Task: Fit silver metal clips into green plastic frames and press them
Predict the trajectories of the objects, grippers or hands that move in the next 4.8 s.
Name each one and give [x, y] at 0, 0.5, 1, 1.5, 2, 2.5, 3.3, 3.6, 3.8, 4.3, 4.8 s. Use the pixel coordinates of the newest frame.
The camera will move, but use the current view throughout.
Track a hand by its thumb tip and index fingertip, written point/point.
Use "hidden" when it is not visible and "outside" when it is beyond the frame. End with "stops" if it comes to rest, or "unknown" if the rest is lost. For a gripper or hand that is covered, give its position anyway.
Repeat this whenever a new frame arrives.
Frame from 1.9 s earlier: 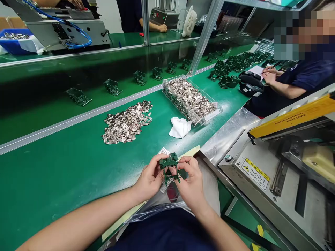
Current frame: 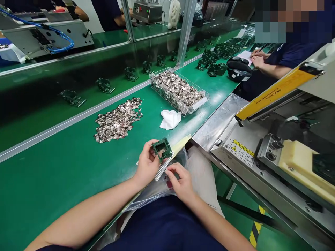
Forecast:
green plastic frame: [162, 149] [162, 149] [163, 152] [164, 153] [235, 186] outside outside hidden hidden hidden hidden
green plastic frame: [325, 166] [325, 166] [325, 166] [325, 166] [325, 166] outside [216, 162] [216, 160] [211, 152] [51, 111] [60, 106]
left hand: [165, 150]/[158, 144] [164, 151]/[160, 143] [163, 154]/[162, 143] [162, 156]/[163, 145] [213, 176]/[216, 157] outside [221, 174]/[231, 158] [221, 168]/[227, 157] [210, 161]/[219, 144] [58, 107]/[39, 104] outside
right hand: [168, 171]/[166, 172] [176, 161]/[175, 165] [167, 155]/[165, 155] [166, 153]/[169, 158] [242, 215]/[244, 172] outside unknown

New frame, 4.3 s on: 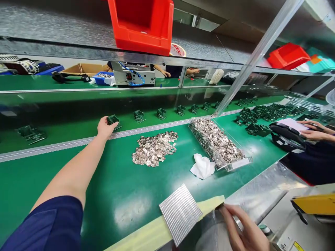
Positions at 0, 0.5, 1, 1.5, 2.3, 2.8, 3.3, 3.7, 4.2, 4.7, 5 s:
green plastic frame: [113, 121] [124, 119] stops
green plastic frame: [31, 134] [31, 134] hidden hidden [196, 198] [196, 199] [198, 203] [195, 204] [196, 210] [192, 198] [183, 186]
small bunch of silver clips: hidden [174, 135] [181, 157] stops
left hand: [120, 122]/[111, 116] [50, 139]/[15, 138] unknown
right hand: [226, 213]/[228, 209] [174, 136]/[172, 134] [183, 153]/[178, 152] [186, 171]/[185, 170] [211, 219]/[201, 214] [210, 215]/[208, 219] [198, 209]/[197, 212] [199, 207]/[199, 208] [198, 211]/[202, 219] [218, 224]/[212, 225] [197, 226]/[186, 235]

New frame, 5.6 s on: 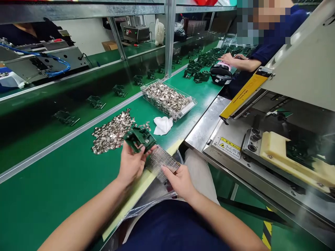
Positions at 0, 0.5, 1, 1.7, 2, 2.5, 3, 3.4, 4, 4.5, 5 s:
green plastic frame: [306, 155] [306, 155] [306, 155] [306, 155] [306, 155] [306, 155] [306, 155] [306, 155] [306, 155] [306, 155] [292, 140]
green plastic frame: [139, 139] [136, 147] [140, 149] [153, 143] [153, 143] [153, 144] [152, 148] [154, 151] [155, 153] [269, 186] outside
ribbed silver metal sheet: [163, 161] [150, 165] [153, 165] [157, 162] [157, 163] [154, 160] stops
left hand: [147, 144]/[139, 140] [142, 151]/[135, 149] [146, 152]/[138, 150] [156, 145]/[151, 140] [157, 145]/[151, 140] [157, 146]/[151, 141] [154, 150]/[151, 144] [154, 153]/[153, 145] [153, 153]/[153, 146] [230, 170]/[232, 147] [322, 156]/[302, 124]
right hand: [162, 167]/[158, 164] [157, 166]/[150, 163] [162, 181]/[163, 180] [166, 171]/[164, 180] [166, 171]/[167, 182] [168, 174]/[169, 183] [176, 166]/[171, 168] [160, 153]/[158, 154] [159, 151]/[163, 150] [291, 209]/[293, 169] outside

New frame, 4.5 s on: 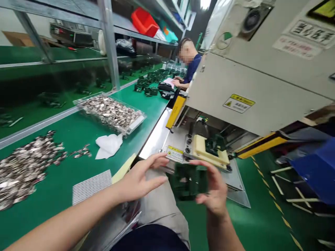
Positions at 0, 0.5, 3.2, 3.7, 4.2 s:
green plastic frame: [214, 145] [206, 138] outside stops
green plastic frame: [191, 181] [231, 147] hidden hidden hidden
left hand: [167, 177]/[169, 155] [215, 148]/[206, 127] unknown
right hand: [200, 196]/[202, 162] [232, 149]/[238, 138] unknown

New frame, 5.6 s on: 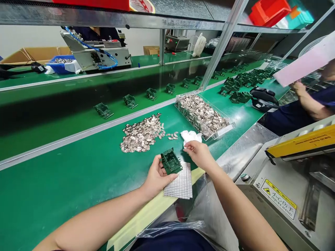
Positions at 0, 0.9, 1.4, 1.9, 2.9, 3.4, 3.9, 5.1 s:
green plastic frame: [171, 161] [178, 171] [180, 173] [177, 175] [190, 198] [193, 173] [192, 170] [191, 169]
ribbed silver metal sheet: [179, 181] [179, 181] [179, 181] [179, 181] [179, 181] [187, 190] [187, 189] [188, 188]
left hand: [179, 174]/[169, 158] [180, 180]/[176, 164] [178, 179]/[177, 165] [176, 176]/[175, 165] [188, 196]/[184, 181] [197, 175]/[188, 162] [195, 172]/[188, 161] [194, 173]/[188, 161]
right hand: [186, 149]/[184, 149] [181, 173]/[182, 180] [183, 173]/[183, 181] [181, 177]/[182, 179] [192, 197]/[197, 201] [191, 197]/[184, 200] [192, 199]/[185, 206] [188, 200]/[188, 211]

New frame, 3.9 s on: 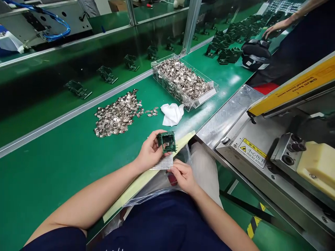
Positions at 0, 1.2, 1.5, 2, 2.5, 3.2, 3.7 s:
green plastic frame: [167, 142] [167, 141] [166, 142] [166, 143] [165, 142] [170, 146] outside
left hand: [170, 143]/[166, 134] [169, 144]/[166, 134] [168, 143]/[166, 134] [165, 144]/[165, 133] [164, 145]/[162, 133] [169, 150]/[170, 137] outside
right hand: [172, 167]/[167, 174] [172, 168]/[172, 177] [175, 168]/[176, 177] [175, 150]/[172, 149] [166, 144]/[165, 145] [177, 156]/[184, 137] outside

